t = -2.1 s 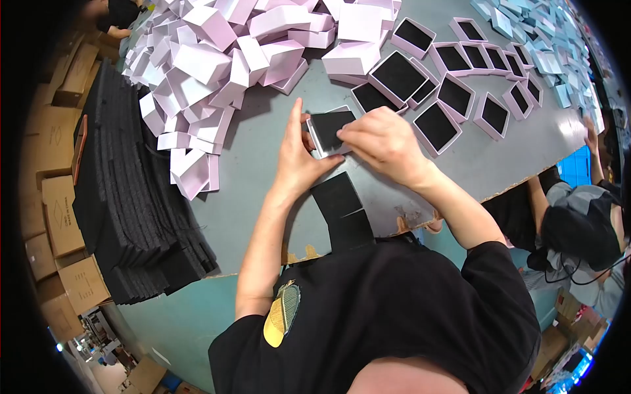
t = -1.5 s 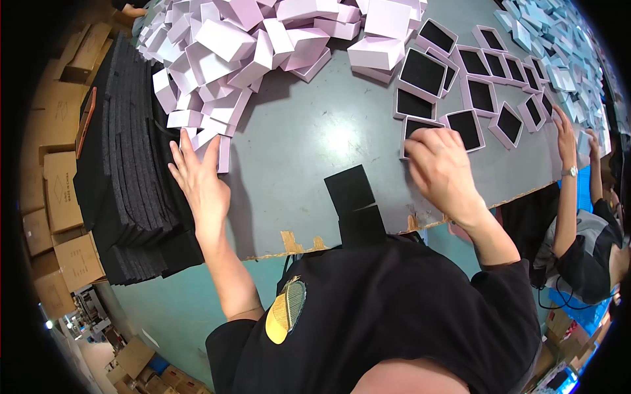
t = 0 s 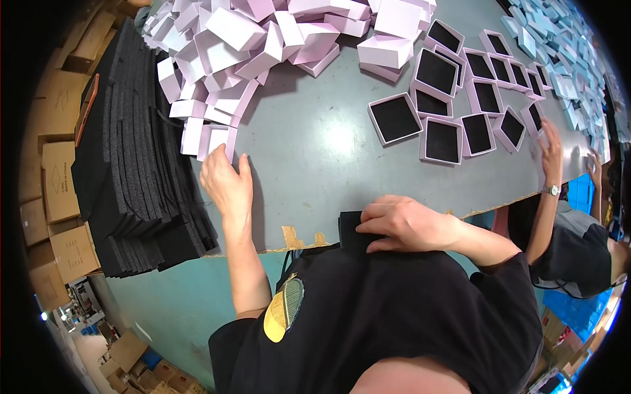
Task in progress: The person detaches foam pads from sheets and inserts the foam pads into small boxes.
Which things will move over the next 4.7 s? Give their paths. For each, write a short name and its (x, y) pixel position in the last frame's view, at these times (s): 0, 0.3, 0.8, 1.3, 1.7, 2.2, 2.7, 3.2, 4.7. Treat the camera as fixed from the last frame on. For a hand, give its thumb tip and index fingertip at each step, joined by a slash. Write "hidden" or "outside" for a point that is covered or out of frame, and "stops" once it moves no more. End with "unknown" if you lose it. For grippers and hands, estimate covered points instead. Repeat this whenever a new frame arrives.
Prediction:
small pink box: (217, 143) (285, 160) (345, 161) (397, 152) (411, 139) stops
black foam pad: (357, 229) (366, 214) (343, 162) (396, 152) (411, 138) stops
small pink box: (192, 136) (192, 136) (192, 136) (192, 136) (239, 147) (339, 180) (339, 191) (336, 192) (357, 167)
black foam pad: hidden hidden (361, 231) (361, 231) (355, 234) (357, 237) (360, 206) (349, 175) (357, 166)
left hand: (244, 159)/(226, 149) (289, 180)/(285, 178) (354, 186)/(319, 120) (269, 153)/(249, 130) (254, 164)/(245, 160) (339, 196)/(328, 159) (346, 205)/(323, 149) (351, 201)/(319, 148) (103, 233)/(94, 219)
right hand: (375, 250)/(364, 231) (383, 210)/(383, 206) (364, 186)/(362, 177) (408, 176)/(408, 170) (373, 254)/(363, 238) (371, 243)/(365, 236) (384, 208)/(370, 201) (373, 197)/(354, 188) (162, 261)/(153, 253)

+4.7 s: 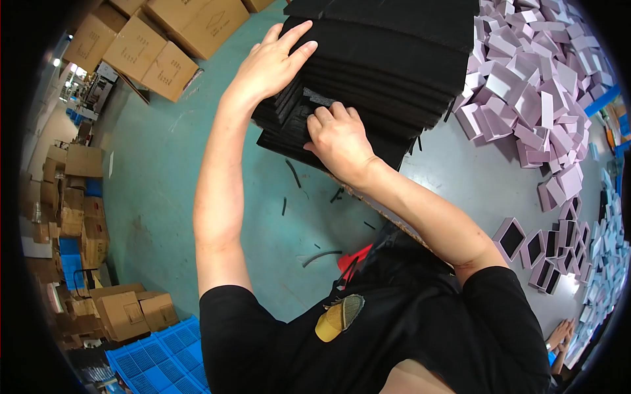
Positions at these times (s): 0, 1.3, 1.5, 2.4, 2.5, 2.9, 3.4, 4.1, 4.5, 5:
stack of black foam pads: (320, 106) (464, 216) (471, 222) stops
stack of black foam pads: (276, 98) (276, 98) (276, 98) (272, 90) (273, 91) (279, 90) (274, 100) (556, 141) (547, 162) (524, 198)
left hand: (311, 44)/(305, 23) (311, 45)/(305, 21) (309, 43)/(304, 21) (269, 63)/(259, 82) (271, 64)/(264, 86) (282, 71)/(275, 92) (261, 91)/(258, 82) (559, 123)/(537, 100) (490, 165)/(496, 149) (292, 120)/(265, 101)
right hand: (312, 144)/(317, 127) (468, 239)/(469, 222) (469, 259)/(485, 233) (311, 79)/(287, 33) (313, 79)/(290, 34) (324, 80)/(297, 31) (319, 75)/(292, 36) (581, 135)/(550, 98) (561, 158)/(551, 154) (538, 194)/(525, 188)

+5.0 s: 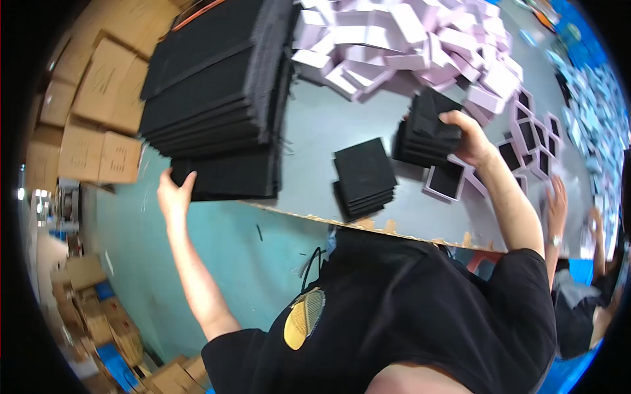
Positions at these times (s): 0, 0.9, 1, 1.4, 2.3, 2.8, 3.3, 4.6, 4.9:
stack of black foam pads: (429, 128) (477, 193) (476, 196) (476, 211) (461, 214) stops
black foam pad: (185, 177) (456, 160) (446, 166) (433, 176) stops
small pink box: hidden hidden hidden hidden (498, 137) (509, 153) (538, 149) stops
black foam pad: hidden hidden hidden hidden (511, 127) (509, 152) (538, 149) stops
small pink box: hidden hidden hidden (489, 107) (489, 107) (489, 107) (487, 121) (539, 123) (539, 123)
black foam pad: hidden hidden hidden hidden (474, 205) (474, 205) (478, 196) (536, 122) (536, 122)
left hand: (192, 173)/(170, 168) (446, 190)/(470, 125) (436, 189)/(459, 141) (493, 117)/(503, 101) (475, 148)/(480, 129) (470, 145)/(484, 119) (466, 132)/(465, 130) (429, 72)/(444, 63) (444, 83)/(456, 58)
right hand: (443, 115)/(427, 117) (506, 191)/(486, 174) (504, 197)/(482, 180) (506, 212)/(514, 177) (506, 154)/(507, 145) (499, 162)/(503, 164) (483, 222)/(489, 200) (483, 190)/(483, 174) (499, 160)/(499, 153)

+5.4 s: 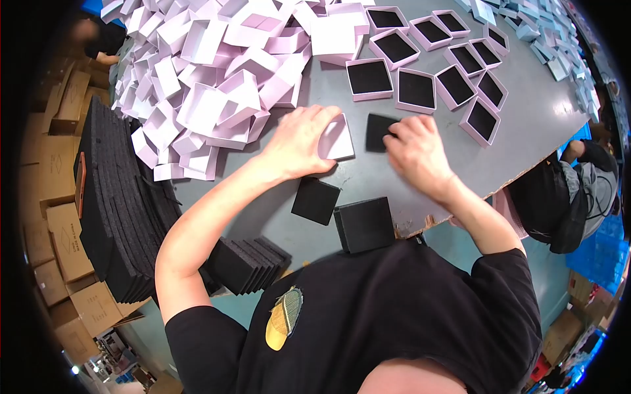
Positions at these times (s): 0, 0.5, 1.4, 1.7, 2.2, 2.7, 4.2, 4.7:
small pink box: (334, 138) (344, 134) (446, 136) stops
black foam pad: (383, 133) (344, 134) (448, 135) stops
small pink box: hidden (238, 97) (291, 114) (350, 145) (357, 135) (403, 124) stops
black foam pad: hidden (365, 223) (362, 218) (351, 118) (356, 134) (403, 123) stops
black foam pad: hidden hidden hidden hidden (366, 224) (366, 224) hidden (365, 103)
left hand: (328, 158)/(334, 112) (342, 158)/(330, 93) (278, 147)/(277, 138) (339, 156)/(333, 147) (354, 155)/(354, 115) (264, 134)/(257, 112) (243, 152)/(255, 128) (290, 188)/(272, 177)
right hand: (393, 151)/(391, 140) (360, 152)/(358, 145) (387, 239)/(378, 229) (380, 140)/(377, 131) (367, 147)/(365, 142) (372, 216)/(369, 201) (354, 123)/(338, 110) (323, 180)/(314, 171)

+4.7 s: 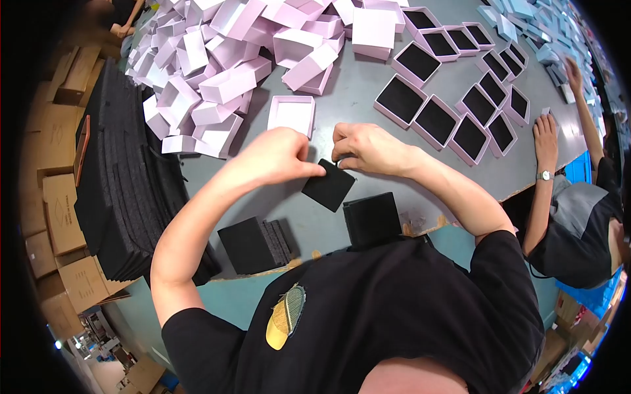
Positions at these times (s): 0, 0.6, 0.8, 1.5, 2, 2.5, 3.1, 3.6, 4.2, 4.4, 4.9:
black foam pad: (328, 185) (331, 188) (331, 189) (377, 135) (348, 137) (424, 103) stops
small pink box: (292, 116) (292, 116) (294, 116) (323, 137) (349, 136) (424, 104) stops
small pink box: hidden hidden hidden (296, 46) (296, 46) (285, 56) (338, 151) (358, 137) (380, 123) stops
black foam pad: hidden hidden hidden hidden hidden (395, 207) (349, 136) (357, 138) (380, 121) stops
small pink box: hidden hidden hidden hidden hidden hidden hidden (264, 121) (295, 147) (324, 159) (329, 165)
black foam pad: hidden hidden hidden hidden hidden hidden hidden (378, 204) (373, 205) (361, 186) (329, 165)
left hand: (312, 173)/(294, 160) (312, 189)/(300, 176) (278, 147)/(280, 115) (311, 164)/(316, 108) (346, 161)/(339, 96) (303, 87)/(297, 84) (335, 174)/(331, 102) (332, 166)/(330, 121) (276, 137)/(276, 125) (307, 146)/(303, 140) (315, 149)/(313, 144)
right hand: (345, 168)/(337, 158) (441, 197)/(444, 195) (495, 232)/(498, 232) (388, 127)/(386, 118) (356, 122)/(354, 116) (408, 211)/(397, 191) (367, 126)/(366, 116) (362, 126)/(362, 122) (382, 207)/(376, 193) (374, 176)/(370, 167) (330, 146)/(333, 145)

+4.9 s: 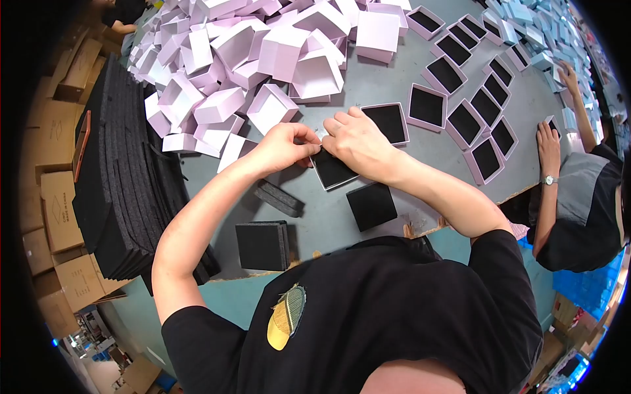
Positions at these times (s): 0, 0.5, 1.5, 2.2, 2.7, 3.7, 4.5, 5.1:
small pink box: (333, 165) (415, 76) stops
black foam pad: (333, 165) (415, 74) stops
small pink box: (272, 108) (273, 105) (329, 134) (350, 132) (390, 104) stops
black foam pad: hidden hidden (374, 125) (349, 133) (390, 103) stops
small pink box: (237, 154) (237, 154) (237, 154) (237, 154) (244, 159) (363, 146) (387, 133) (387, 133)
black foam pad: hidden hidden (329, 181) (329, 181) (329, 178) (361, 145) (387, 131) (387, 131)
small stack of black foam pads: (279, 198) (279, 198) (279, 198) (279, 198) (279, 198) (279, 198) (347, 196) (353, 214)
left hand: (318, 149)/(316, 145) (274, 130)/(263, 113) (319, 152)/(325, 100) (345, 155)/(343, 103) (227, 173)/(250, 141) (308, 150)/(312, 114) (232, 111)/(211, 96) (238, 100)/(211, 101)
right hand: (334, 147)/(336, 146) (373, 200)/(368, 188) (384, 120)/(388, 108) (355, 131)/(354, 124) (337, 175)/(337, 160) (368, 149)/(368, 144) (366, 216)/(343, 201) (358, 210)/(362, 197)

